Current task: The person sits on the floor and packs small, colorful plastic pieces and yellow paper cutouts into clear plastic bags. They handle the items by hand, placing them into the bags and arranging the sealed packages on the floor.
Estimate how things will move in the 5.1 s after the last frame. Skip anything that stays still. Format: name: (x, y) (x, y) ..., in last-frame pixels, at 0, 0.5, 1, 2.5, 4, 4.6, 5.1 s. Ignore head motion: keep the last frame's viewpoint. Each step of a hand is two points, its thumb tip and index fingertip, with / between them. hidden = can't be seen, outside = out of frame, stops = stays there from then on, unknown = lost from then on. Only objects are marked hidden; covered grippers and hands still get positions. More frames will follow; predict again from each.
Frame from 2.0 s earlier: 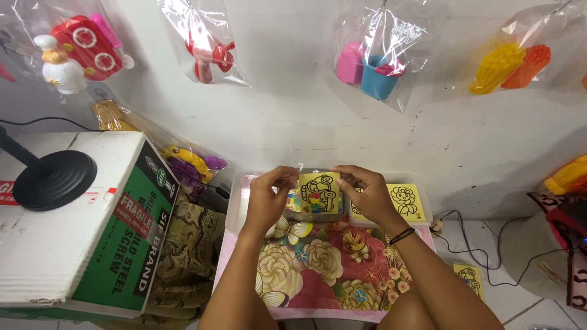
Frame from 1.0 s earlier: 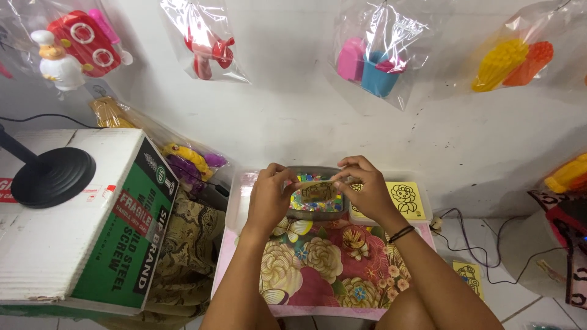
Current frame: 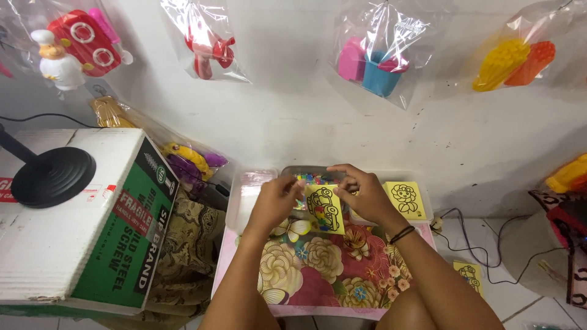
clear packet with yellow car card and colorful pieces: (325, 209) (324, 196) (323, 217) (345, 240) (344, 225) (345, 224) (351, 211)
left hand: (300, 186)/(301, 187) (312, 179)/(314, 186) (311, 204)/(316, 198) (330, 207)/(336, 221) (328, 196)/(333, 205) (327, 198)/(328, 195) (359, 214)/(355, 209)
right hand: (339, 192)/(330, 169) (319, 200)/(314, 187) (328, 196)/(325, 186) (352, 207)/(355, 207) (366, 195)/(357, 200) (362, 197)/(357, 201) (361, 197)/(359, 205)

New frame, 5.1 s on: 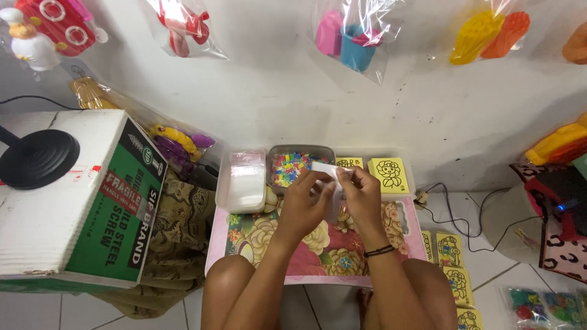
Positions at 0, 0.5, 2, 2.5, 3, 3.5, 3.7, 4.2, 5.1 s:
clear packet with yellow car card and colorful pieces: (328, 183) (328, 177) (428, 178) (456, 262) (439, 281) (435, 276) (434, 275) (446, 279) hidden
left hand: (335, 186)/(332, 182) (312, 177)/(317, 177) (322, 186)/(323, 171) (332, 193)/(330, 179) (335, 192)/(334, 181) (333, 192)/(331, 180) (331, 191)/(330, 180) (321, 181)/(319, 169) (262, 187)/(257, 186)
right hand: (338, 170)/(336, 178) (337, 179)/(334, 165) (427, 174)/(440, 168) (460, 259)/(469, 257) (446, 280)/(449, 276) (441, 277)/(438, 273) (440, 278)/(437, 273) (465, 222)/(463, 217) (313, 201)/(310, 200)

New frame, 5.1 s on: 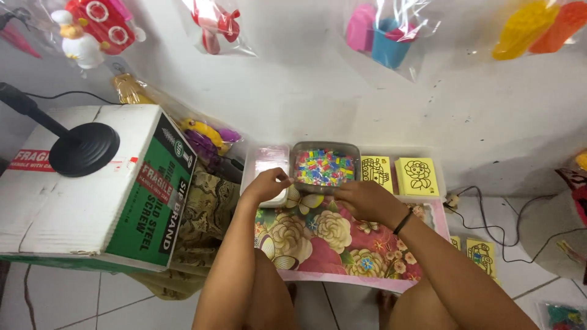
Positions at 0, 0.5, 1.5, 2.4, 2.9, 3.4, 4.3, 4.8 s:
clear plastic bag: hidden (275, 188) (283, 174) (330, 172) (340, 182) (344, 203) (341, 193) (343, 194)
left hand: (290, 184)/(285, 182) (289, 190)/(275, 194) (279, 174)/(285, 170) (304, 164)/(306, 159) (309, 178)/(327, 164) (331, 204)/(331, 206) (329, 198)/(331, 195) (325, 194)/(328, 193)
right hand: (342, 200)/(339, 199) (339, 205)/(335, 206) (349, 203)/(334, 194) (362, 180)/(361, 173) (363, 184)/(357, 160) (353, 195)/(347, 174) (349, 191)/(347, 188) (383, 161)/(371, 158)

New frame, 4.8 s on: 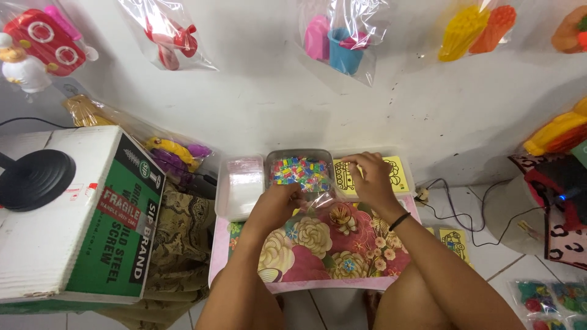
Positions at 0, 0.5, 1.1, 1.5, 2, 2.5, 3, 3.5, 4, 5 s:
yellow card with tank drawing: (346, 176) (346, 176) (346, 176) (349, 174) (347, 169) (358, 164) (355, 166) (346, 172) (342, 179) (334, 197)
right hand: (351, 164)/(340, 163) (355, 192)/(355, 183) (347, 196)/(352, 183) (351, 195)/(355, 183) (359, 189)/(348, 175) (364, 161)/(367, 157) (373, 171)/(373, 150) (365, 175)/(365, 158) (360, 178)/(359, 161) (351, 195)/(337, 176)

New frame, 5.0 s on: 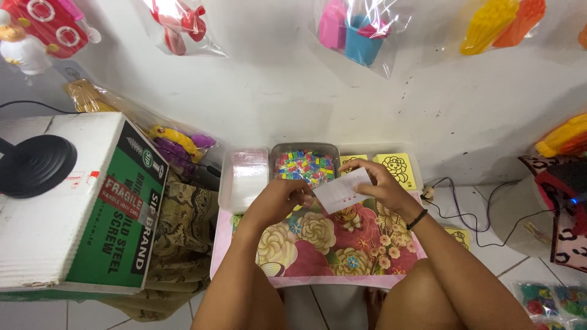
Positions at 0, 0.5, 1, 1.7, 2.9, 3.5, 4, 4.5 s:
yellow card with tank drawing: (343, 191) (343, 189) (345, 181) (335, 178) (332, 174) (329, 177) (326, 183) (322, 186)
left hand: (302, 197)/(310, 196) (309, 196)/(308, 198) (307, 183)/(310, 177) (302, 189)/(305, 184) (300, 185)/(303, 182) stops
right hand: (358, 189)/(344, 169) (353, 189)/(342, 186) (346, 189)/(339, 184) (357, 184)/(347, 143) (355, 168)/(350, 153) (356, 171)/(346, 158) (352, 174)/(341, 161) (352, 175)/(341, 164)

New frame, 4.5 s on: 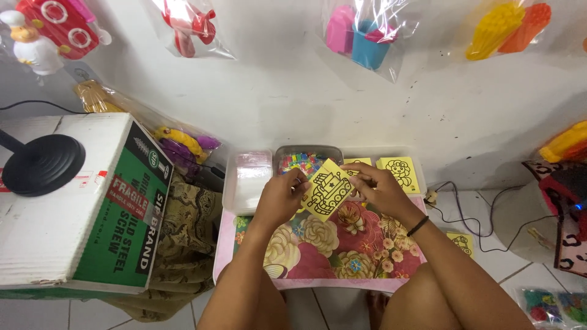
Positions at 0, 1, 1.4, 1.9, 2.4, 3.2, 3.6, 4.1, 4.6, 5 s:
yellow card with tank drawing: (327, 190) (329, 190) (328, 189) (333, 188) (332, 191) (328, 200) (326, 205) (321, 204) (324, 206) (326, 202)
left hand: (304, 189)/(306, 187) (308, 195)/(310, 186) (307, 193)/(308, 184) (312, 191)/(314, 180) (313, 192)/(316, 181) (314, 192)/(317, 183) (315, 193)/(316, 185) (313, 194)/(315, 185) (316, 195)/(319, 185) (313, 193)/(315, 182)
right hand: (357, 179)/(346, 167) (356, 183)/(346, 166) (357, 184)/(350, 167) (356, 186)/(349, 165) (358, 187)/(350, 170) (358, 190)/(345, 180) (359, 195)/(344, 184) (347, 193)/(338, 183) (345, 199)/(337, 184) (349, 191)/(341, 178)

